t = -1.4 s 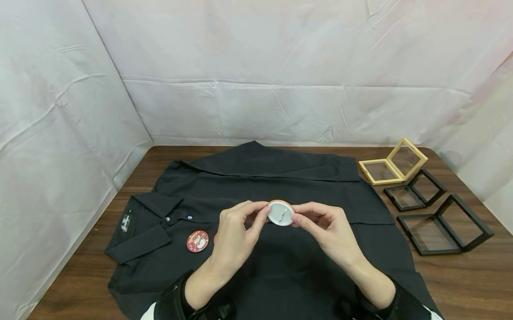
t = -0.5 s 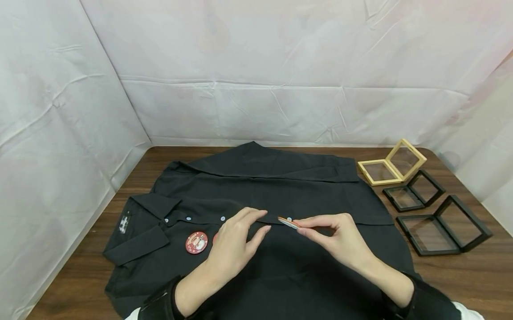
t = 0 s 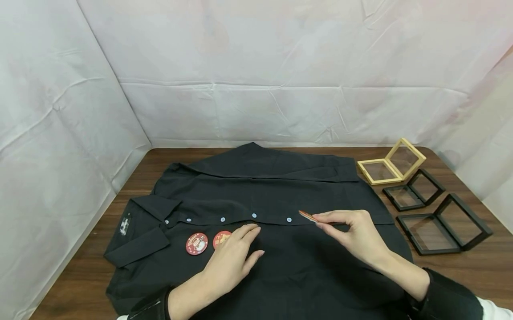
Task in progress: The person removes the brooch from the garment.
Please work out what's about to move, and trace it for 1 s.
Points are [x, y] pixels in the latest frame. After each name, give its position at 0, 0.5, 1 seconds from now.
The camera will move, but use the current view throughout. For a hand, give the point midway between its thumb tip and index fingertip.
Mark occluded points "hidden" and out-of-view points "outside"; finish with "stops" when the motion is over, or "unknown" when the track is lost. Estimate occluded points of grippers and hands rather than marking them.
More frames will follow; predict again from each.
round orange pin badge: [308, 216] [326, 198] [346, 177]
left hand: [261, 243] [257, 261] [249, 276]
right hand: [317, 225] [334, 206] [353, 183]

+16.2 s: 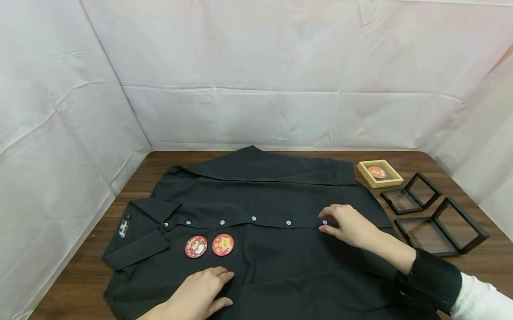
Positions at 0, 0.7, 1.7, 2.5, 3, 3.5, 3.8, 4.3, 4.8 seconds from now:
round red badge with yellow star: [223, 244] [223, 244] [223, 244] [225, 242] [224, 241] [222, 238] [220, 237] [216, 236] [214, 235]
left hand: [232, 294] [229, 275] [223, 258] [227, 250] [225, 249] [219, 249] [216, 248] [212, 246] [210, 242]
right hand: [320, 226] [293, 271] [279, 308] [276, 313] [276, 314] [277, 315] [277, 315] [276, 314] [274, 310]

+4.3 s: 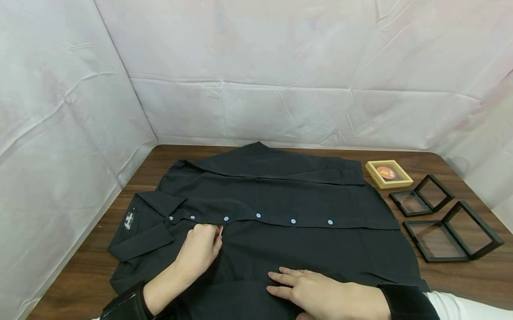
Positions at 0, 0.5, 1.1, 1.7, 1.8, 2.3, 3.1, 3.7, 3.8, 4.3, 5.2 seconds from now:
round red badge with yellow star: [220, 231] [218, 230] [217, 230] [216, 227] [216, 227] [216, 224] stops
left hand: [217, 241] [215, 237] [212, 237] [211, 234] [211, 233] [211, 231] [210, 229] [210, 228] stops
right hand: [279, 312] [277, 308] [257, 278] [234, 244] [232, 241] [223, 223] [221, 220] [224, 224] stops

